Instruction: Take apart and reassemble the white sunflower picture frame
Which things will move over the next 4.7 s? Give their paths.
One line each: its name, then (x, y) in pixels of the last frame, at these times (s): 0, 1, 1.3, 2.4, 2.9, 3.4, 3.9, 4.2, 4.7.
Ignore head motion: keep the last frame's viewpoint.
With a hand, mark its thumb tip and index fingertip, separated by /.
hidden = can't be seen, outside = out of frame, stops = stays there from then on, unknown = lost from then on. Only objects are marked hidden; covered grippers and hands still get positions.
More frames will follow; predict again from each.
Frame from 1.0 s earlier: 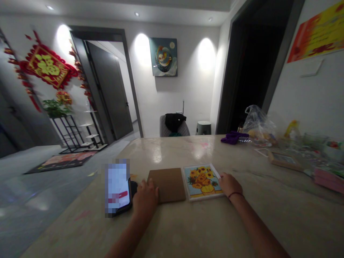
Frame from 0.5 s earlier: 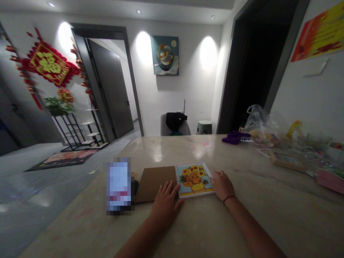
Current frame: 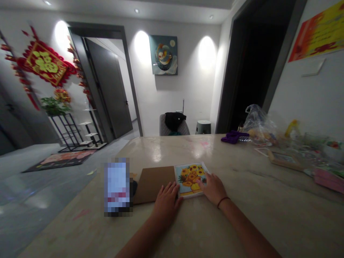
sunflower picture sheet: (191, 179) (192, 178) (192, 176) (184, 166) (181, 166) (191, 169) (180, 179) (185, 176) (192, 178)
right hand: (199, 179)/(203, 174) (203, 193)/(204, 169) (205, 178)/(207, 164) (203, 170)/(203, 167) (192, 181)/(187, 177) (197, 172)/(196, 170) (202, 172)/(200, 170) (205, 172)/(203, 171) (209, 174)/(208, 174)

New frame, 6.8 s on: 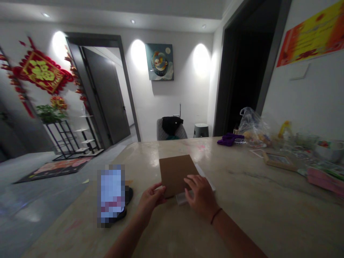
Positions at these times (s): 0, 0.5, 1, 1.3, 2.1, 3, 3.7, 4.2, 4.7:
brown backing board with stand: (178, 175) (176, 174) (187, 164) (180, 168) (195, 180) (188, 184) (182, 187) (181, 188) (179, 184)
white square picture frame: (192, 188) (192, 188) (192, 188) (192, 188) (192, 188) (186, 186) (181, 188) (180, 189) (179, 185)
left hand: (167, 188)/(165, 183) (169, 187)/(166, 183) (156, 180)/(158, 182) (172, 189)/(172, 186) (177, 206)/(177, 192) (180, 211)/(177, 192) (182, 212)/(180, 193) (186, 217)/(190, 200) (172, 204)/(173, 195)
right hand: (189, 187)/(185, 179) (182, 195)/(178, 185) (200, 176)/(197, 175) (189, 182)/(191, 182) (211, 172)/(209, 168) (203, 177)/(200, 173) (190, 188)/(192, 180) (190, 190)/(191, 179) (190, 196)/(192, 179)

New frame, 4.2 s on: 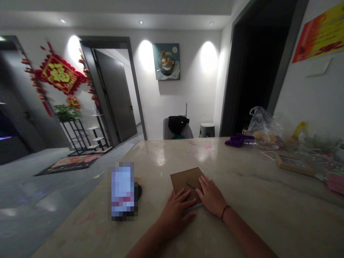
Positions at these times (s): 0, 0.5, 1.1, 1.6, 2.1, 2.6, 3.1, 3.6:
brown backing board with stand: (189, 186) (187, 182) (188, 182) (186, 173) (186, 171) (186, 171) (187, 172) (192, 168)
white square picture frame: (189, 188) (187, 184) (188, 183) (186, 174) (186, 173) (186, 173) (187, 175) (195, 168)
left hand: (194, 216)/(198, 199) (180, 202)/(180, 193) (169, 200)/(171, 201) (171, 193)/(173, 186) (162, 188)/(167, 170) (168, 187)/(166, 177) (174, 192)/(176, 189) (181, 194)/(183, 188)
right hand: (197, 189)/(199, 179) (197, 195)/(199, 179) (207, 196)/(205, 192) (203, 187)/(200, 181) (216, 183)/(212, 164) (207, 179)/(210, 173) (207, 177)/(204, 181) (198, 180)/(197, 177)

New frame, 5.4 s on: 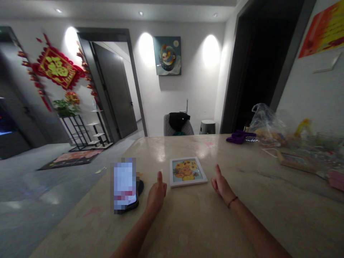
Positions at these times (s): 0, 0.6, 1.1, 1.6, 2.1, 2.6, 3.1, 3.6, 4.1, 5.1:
brown backing board with stand: hidden hidden hidden hidden hidden hidden (180, 183) (189, 183) (193, 183) (198, 176)
white square picture frame: (187, 172) (186, 176) (189, 176) (192, 176) (192, 173) (190, 171) (180, 186) (189, 185) (193, 185) (198, 177)
left hand: (160, 174)/(166, 194) (170, 184)/(166, 187) (172, 187)/(174, 183) (185, 193)/(180, 197) (189, 195)/(183, 200) (174, 178)/(180, 174) (172, 180)/(173, 179) (171, 180)/(176, 184) (176, 182)/(180, 190) (180, 191)/(179, 174)
right hand: (216, 166)/(215, 187) (202, 179)/(205, 179) (203, 178)/(203, 174) (207, 172)/(205, 173) (210, 168)/(203, 168) (193, 183)/(192, 171) (185, 204)/(185, 175) (204, 173)/(201, 175) (209, 171)/(205, 174) (215, 169)/(213, 166)

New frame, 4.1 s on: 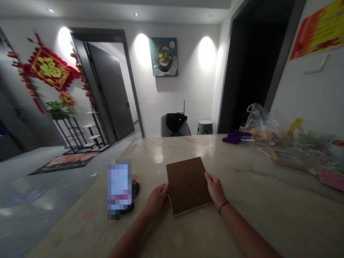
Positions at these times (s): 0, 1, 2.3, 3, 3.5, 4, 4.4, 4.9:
brown backing board with stand: (189, 185) (194, 177) (180, 181) (170, 181) (166, 182) (165, 184) (178, 198) (178, 198)
sunflower picture sheet: hidden hidden (204, 180) (207, 176) (211, 180) (208, 181) (201, 180) (176, 176)
white square picture frame: (189, 186) (194, 178) (205, 180) (208, 176) (211, 180) (209, 182) (201, 181) (176, 179)
left hand: (172, 184)/(176, 192) (176, 193)/(176, 176) (165, 181)/(164, 179) (155, 180)/(154, 178) (152, 183)/(148, 176) (180, 199)/(176, 184) (176, 186)/(179, 185) (162, 180)/(164, 179)
right hand: (205, 172)/(201, 175) (212, 170)/(210, 167) (201, 174)/(202, 179) (221, 170)/(217, 173) (224, 172)/(222, 178) (222, 172)/(220, 167) (215, 172)/(212, 170) (201, 174)/(196, 173)

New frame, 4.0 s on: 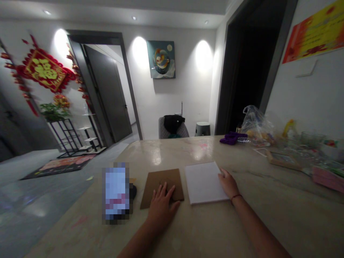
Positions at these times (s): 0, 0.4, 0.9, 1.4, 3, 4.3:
brown backing board with stand: (163, 187) (175, 200) (175, 200) (175, 200) (211, 183) (216, 182)
sunflower picture sheet: (206, 183) (199, 182) (173, 178) (170, 179) hidden (176, 192)
white square picture frame: (206, 183) (199, 183) (174, 182) (170, 181) hidden (177, 193)
left hand: (178, 201)/(174, 186) (174, 189)/(176, 187) (159, 183)/(162, 181) (155, 183)/(158, 183) unknown
right hand: (219, 174)/(218, 169) (213, 173)/(209, 171) (198, 176)/(193, 175) (194, 181)/(192, 178) (224, 188)/(222, 184) (183, 205)/(193, 183)

